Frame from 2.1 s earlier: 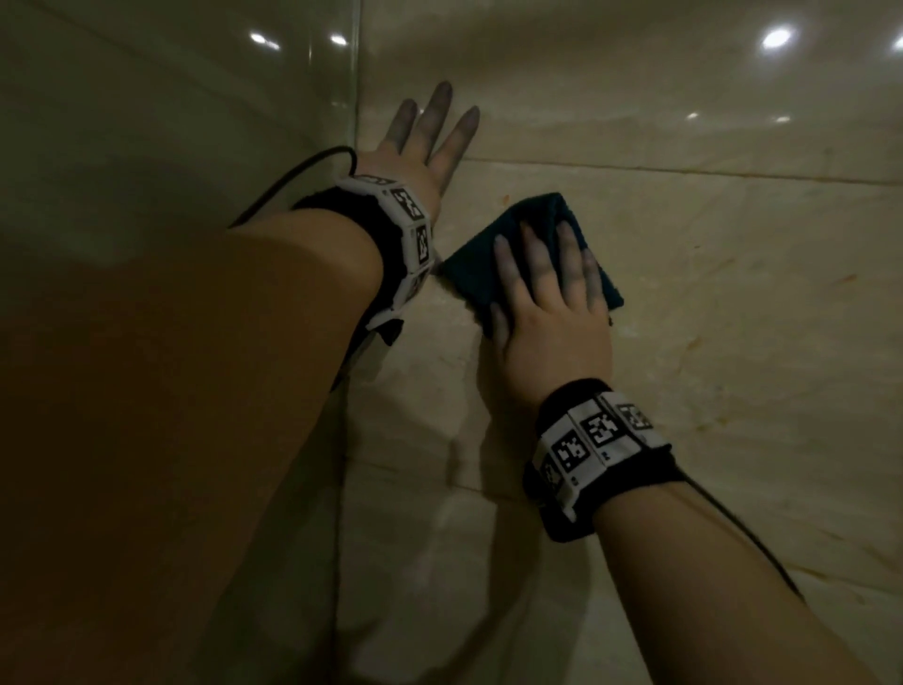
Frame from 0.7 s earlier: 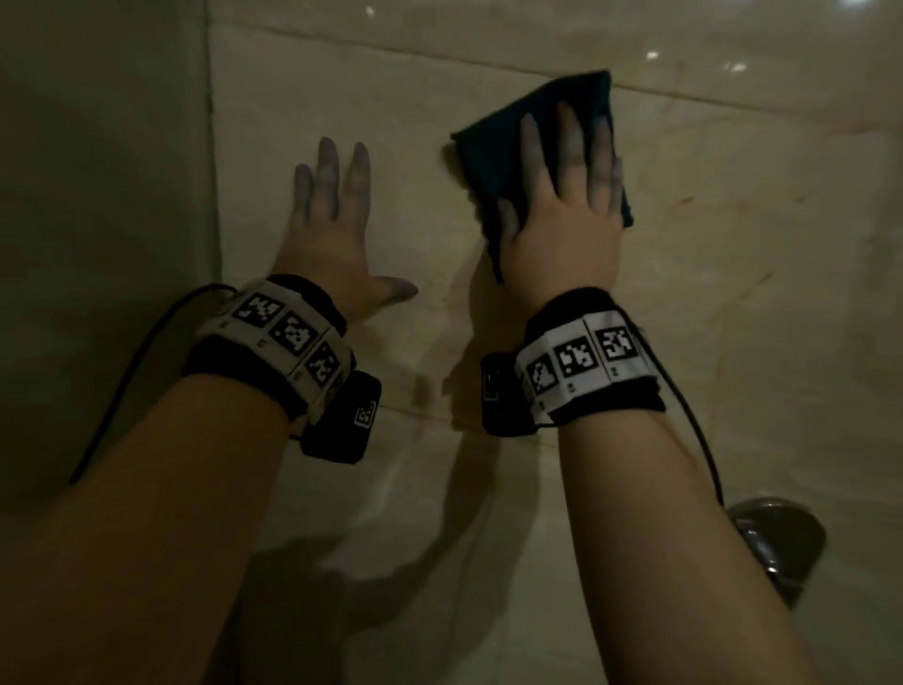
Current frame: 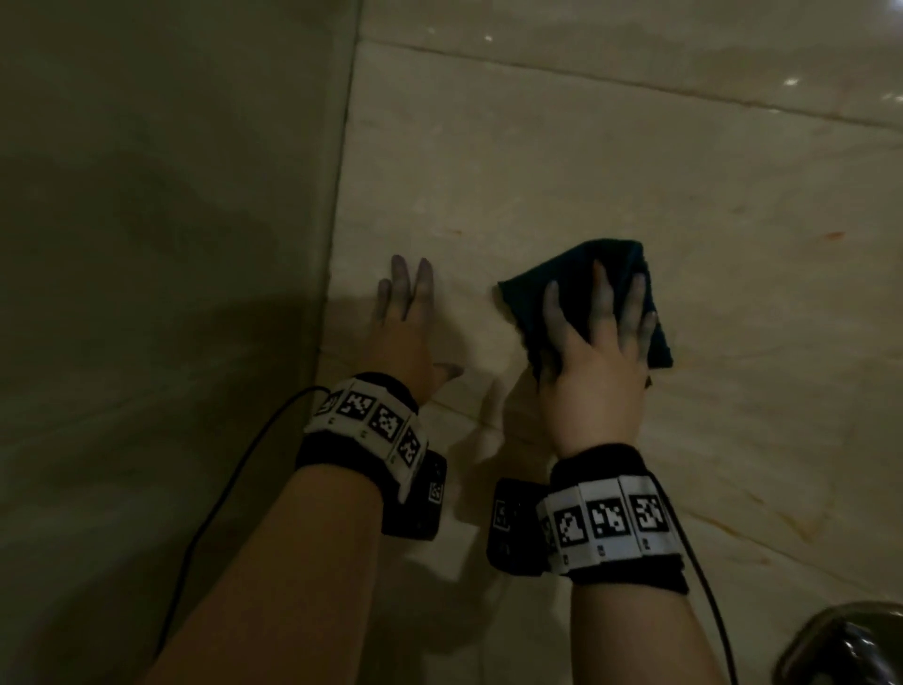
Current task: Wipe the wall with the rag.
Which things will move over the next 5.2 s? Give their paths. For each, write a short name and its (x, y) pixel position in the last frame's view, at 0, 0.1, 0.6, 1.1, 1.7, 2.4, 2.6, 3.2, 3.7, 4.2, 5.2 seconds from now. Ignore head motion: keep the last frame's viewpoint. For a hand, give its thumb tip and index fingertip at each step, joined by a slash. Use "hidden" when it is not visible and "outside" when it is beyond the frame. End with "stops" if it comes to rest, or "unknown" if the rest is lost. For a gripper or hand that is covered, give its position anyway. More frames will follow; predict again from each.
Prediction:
dark teal rag: (587, 306) (586, 307) (497, 231) (601, 274) (674, 328) (684, 370) (680, 369) (668, 391) (717, 328) (772, 313) (799, 293)
left hand: (462, 363)/(418, 257) (454, 363)/(409, 260) (448, 376)/(405, 268) (497, 366)/(435, 248) (585, 401)/(544, 275) (572, 405)/(544, 286) (569, 406)/(542, 288) (567, 413)/(544, 301) (612, 405)/(595, 294) (633, 402)/(615, 291) (695, 339)/(675, 188)
right hand: (553, 351)/(551, 277) (552, 359)/(546, 284) (465, 276)/(456, 202) (554, 301)/(584, 236) (659, 354)/(669, 315) (663, 398)/(671, 352) (662, 394)/(675, 350) (652, 428)/(663, 383) (711, 366)/(708, 323) (767, 351)/(761, 307) (801, 336)/(776, 297)

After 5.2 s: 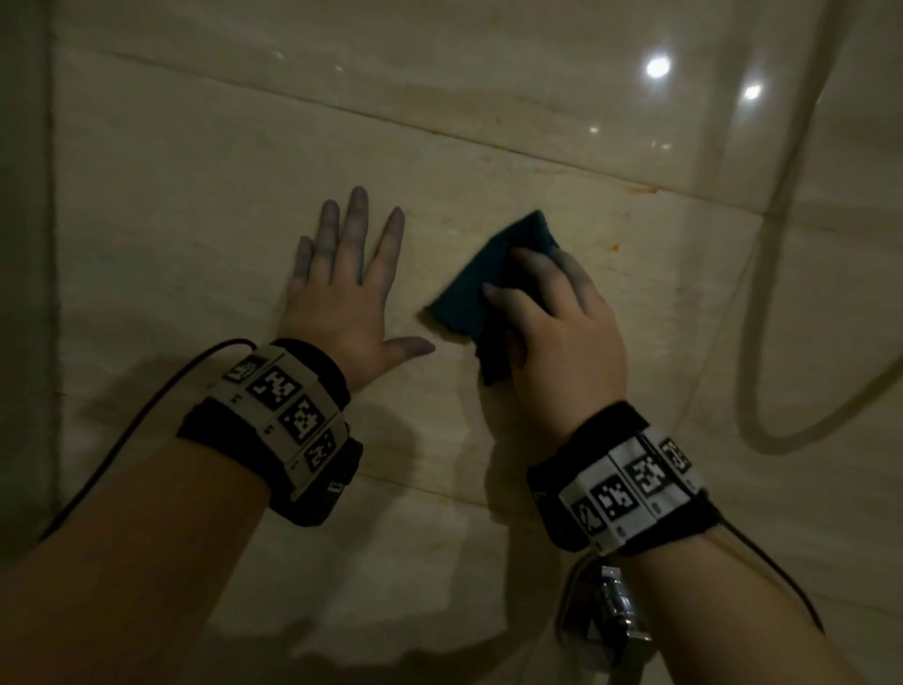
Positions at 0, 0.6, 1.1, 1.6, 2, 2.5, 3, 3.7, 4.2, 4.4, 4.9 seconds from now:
dark teal rag: (499, 290) (459, 231) (425, 159) (433, 145) (509, 192) (525, 253) (590, 232) (609, 253) (576, 330) (576, 301) (540, 320)
left hand: (438, 337)/(390, 201) (429, 332)/(341, 193) (413, 323)/(337, 179) (410, 282)/(355, 116) (412, 284)/(354, 119) (447, 308)/(411, 146) (508, 314)/(501, 152) (494, 322)/(486, 175) (445, 368)/(433, 249) (419, 389)/(399, 272) (401, 405)/(375, 293)
right hand: (500, 326)/(491, 295) (458, 271)/(452, 220) (427, 187)/(414, 121) (420, 182)/(416, 94) (499, 232)/(502, 151) (499, 310)/(513, 230) (578, 271)/(592, 202) (591, 286)/(617, 203) (550, 364)/(578, 284) (550, 333)/(576, 251) (513, 357)/(534, 279)

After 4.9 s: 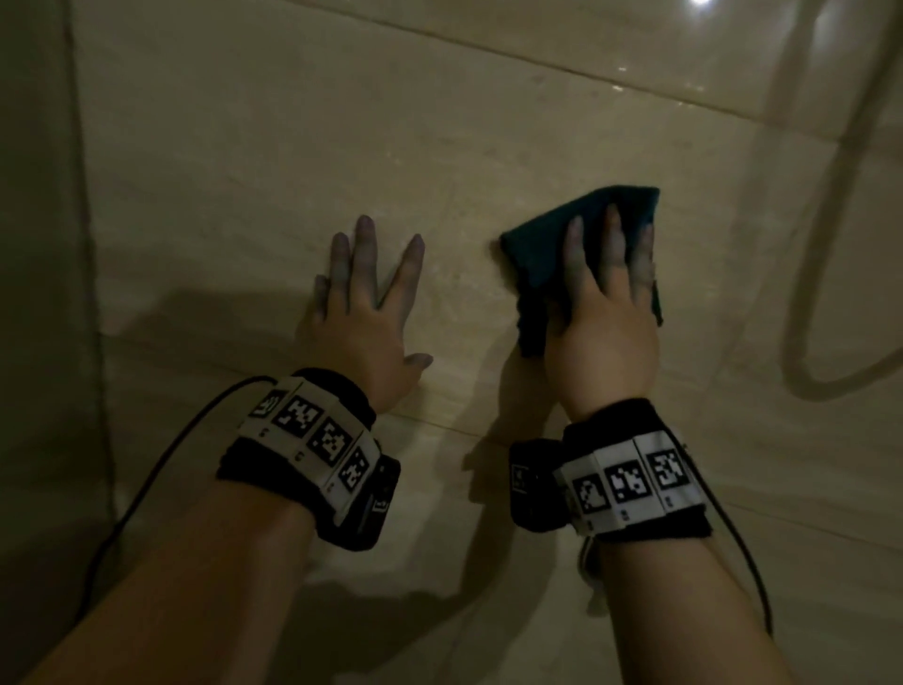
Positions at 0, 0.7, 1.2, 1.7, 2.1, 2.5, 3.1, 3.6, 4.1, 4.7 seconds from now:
dark teal rag: (583, 260) (608, 342) (588, 427) (595, 414) (578, 425) (540, 456) (529, 431) (505, 437) (523, 448) (386, 404)
left hand: (436, 347)/(412, 230) (469, 389)/(448, 281) (468, 408)/(445, 308) (465, 417)/(446, 318) (444, 423)/(441, 331) (430, 447)/(436, 352) (411, 461)/(426, 368) (395, 463)/(416, 372) (385, 469)/(403, 373) (270, 450)/(234, 346)
right hand: (551, 299)/(578, 215) (576, 364)/(618, 310) (561, 451)/(596, 402) (561, 436)/(602, 387) (549, 452)/(584, 403) (509, 476)/(549, 429) (495, 450)/(534, 407) (473, 455)/(511, 411) (488, 467)/(533, 423) (368, 448)/(362, 375)

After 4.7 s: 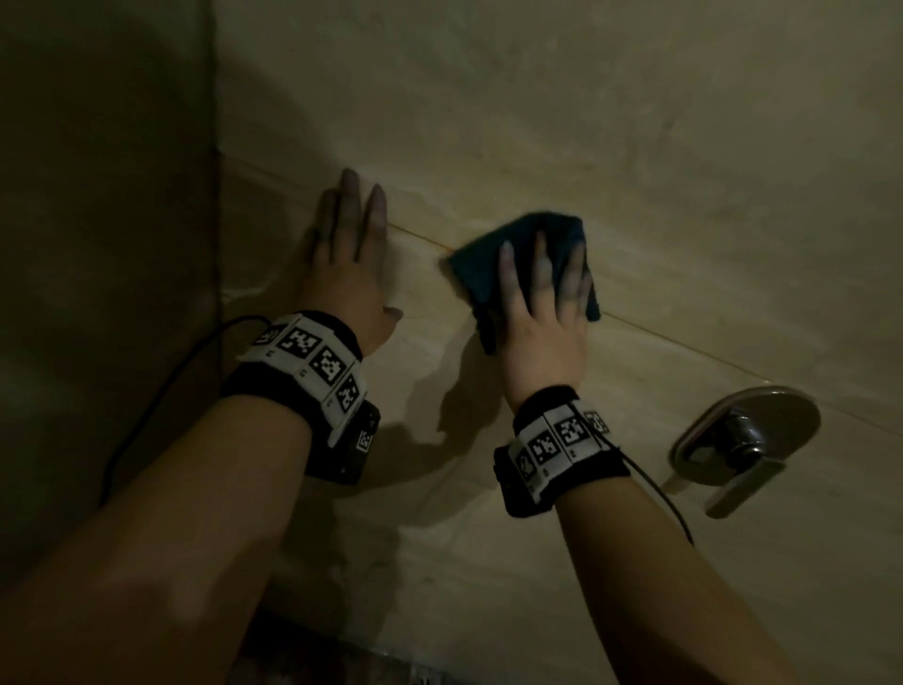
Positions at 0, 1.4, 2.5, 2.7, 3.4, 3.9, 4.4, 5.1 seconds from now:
dark teal rag: (526, 273) (377, 237) (473, 306) (455, 254) (403, 245) (394, 249) (407, 244) (461, 249)
left hand: (398, 307)/(372, 185) (325, 340)/(274, 262) (379, 321)/(322, 194) (379, 323)/(322, 200) (341, 341)/(294, 247) (337, 349)/(294, 252) (315, 322)/(300, 221) (327, 309)/(344, 209)
right hand: (495, 317)/(509, 237) (374, 278)/(330, 214) (469, 353)/(452, 284) (443, 305)/(432, 233) (396, 286)/(360, 216) (387, 290)/(350, 224) (395, 289)/(368, 215) (441, 292)/(438, 234)

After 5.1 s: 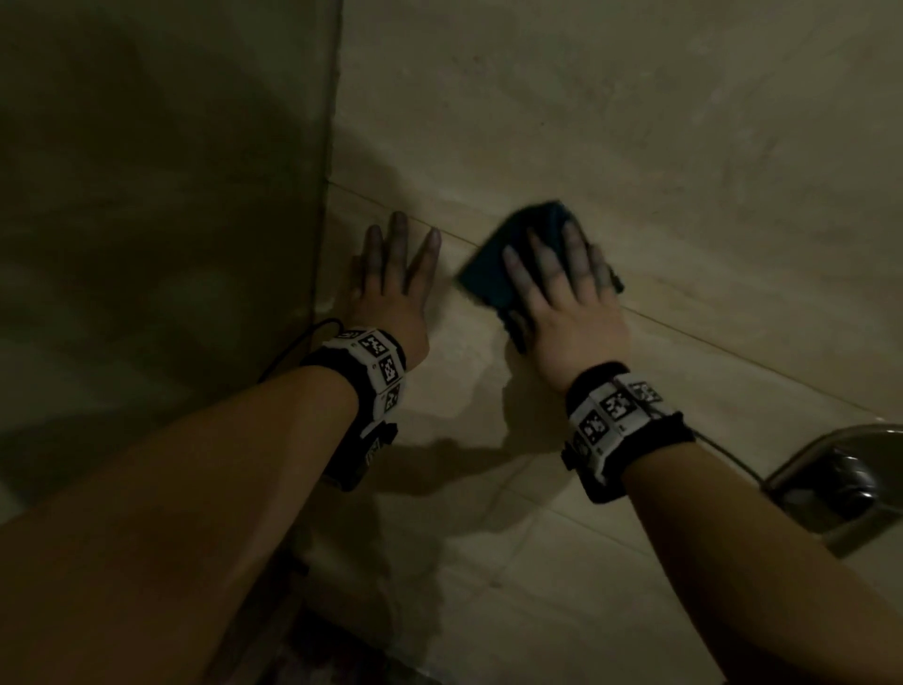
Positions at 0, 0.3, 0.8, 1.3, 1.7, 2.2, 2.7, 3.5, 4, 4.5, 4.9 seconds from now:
dark teal rag: (538, 268) (519, 337) (565, 333) (664, 318) (660, 385) (762, 339) (879, 267) (815, 256) (823, 278) (806, 272) (794, 267)
left hand: (406, 322)/(429, 230) (414, 327)/(428, 227) (455, 320)/(459, 220) (566, 320)/(580, 219) (637, 322)/(656, 222) (653, 323)/(665, 226) (699, 313)/(717, 207) (626, 298)/(649, 199) (763, 290)/(784, 220) (735, 319)/(742, 245) (748, 347)/(806, 265)
right hand: (516, 309)/(515, 254) (513, 374)/(501, 326) (550, 367)/(550, 313) (640, 353)/(660, 291) (651, 418)/(651, 363) (731, 367)/(771, 310) (833, 294)/outside (759, 279)/(828, 222) (845, 319)/(837, 281) outside outside

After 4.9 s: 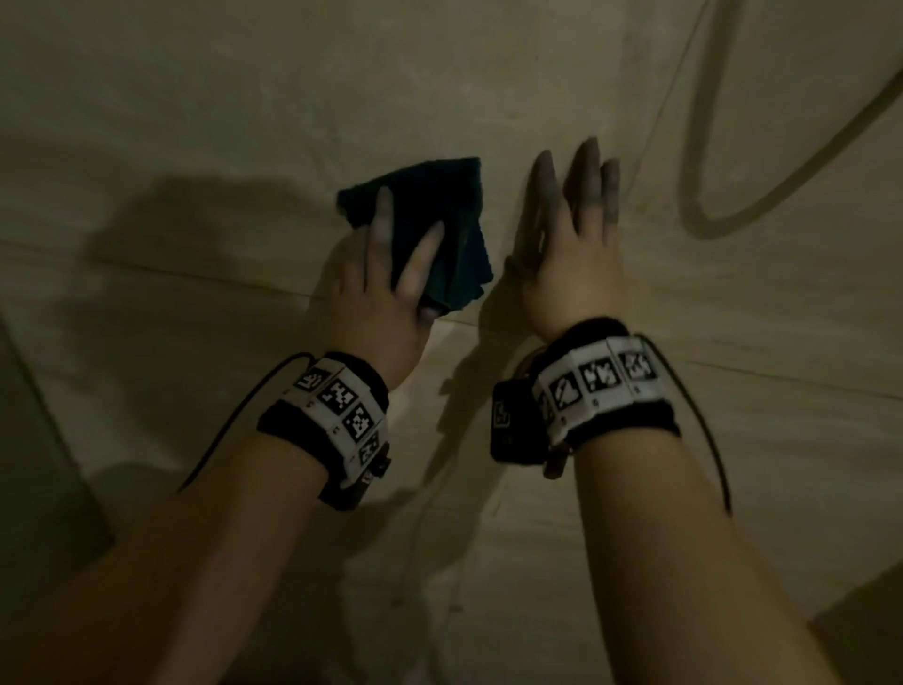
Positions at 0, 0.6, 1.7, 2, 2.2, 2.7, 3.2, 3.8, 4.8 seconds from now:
dark teal rag: (420, 229) (326, 234) (322, 177) (288, 257) (278, 227) (247, 260) (211, 165) (165, 146) (138, 148)
left hand: (419, 306)/(425, 225) (342, 297)/(323, 231) (316, 245)/(337, 163) (299, 311)/(311, 239) (283, 275)/(300, 197) (267, 321)/(258, 237) (233, 235)/(233, 152) (186, 218)/(177, 117) (162, 223)/(155, 125)
right hand: (520, 248)/(548, 147) (416, 277)/(497, 217) (415, 264)/(501, 212) (392, 234)/(497, 203) (390, 237)/(496, 203) (355, 248)/(418, 176) (352, 261)/(410, 184) (308, 243)/(366, 167) (288, 236)/(332, 169)

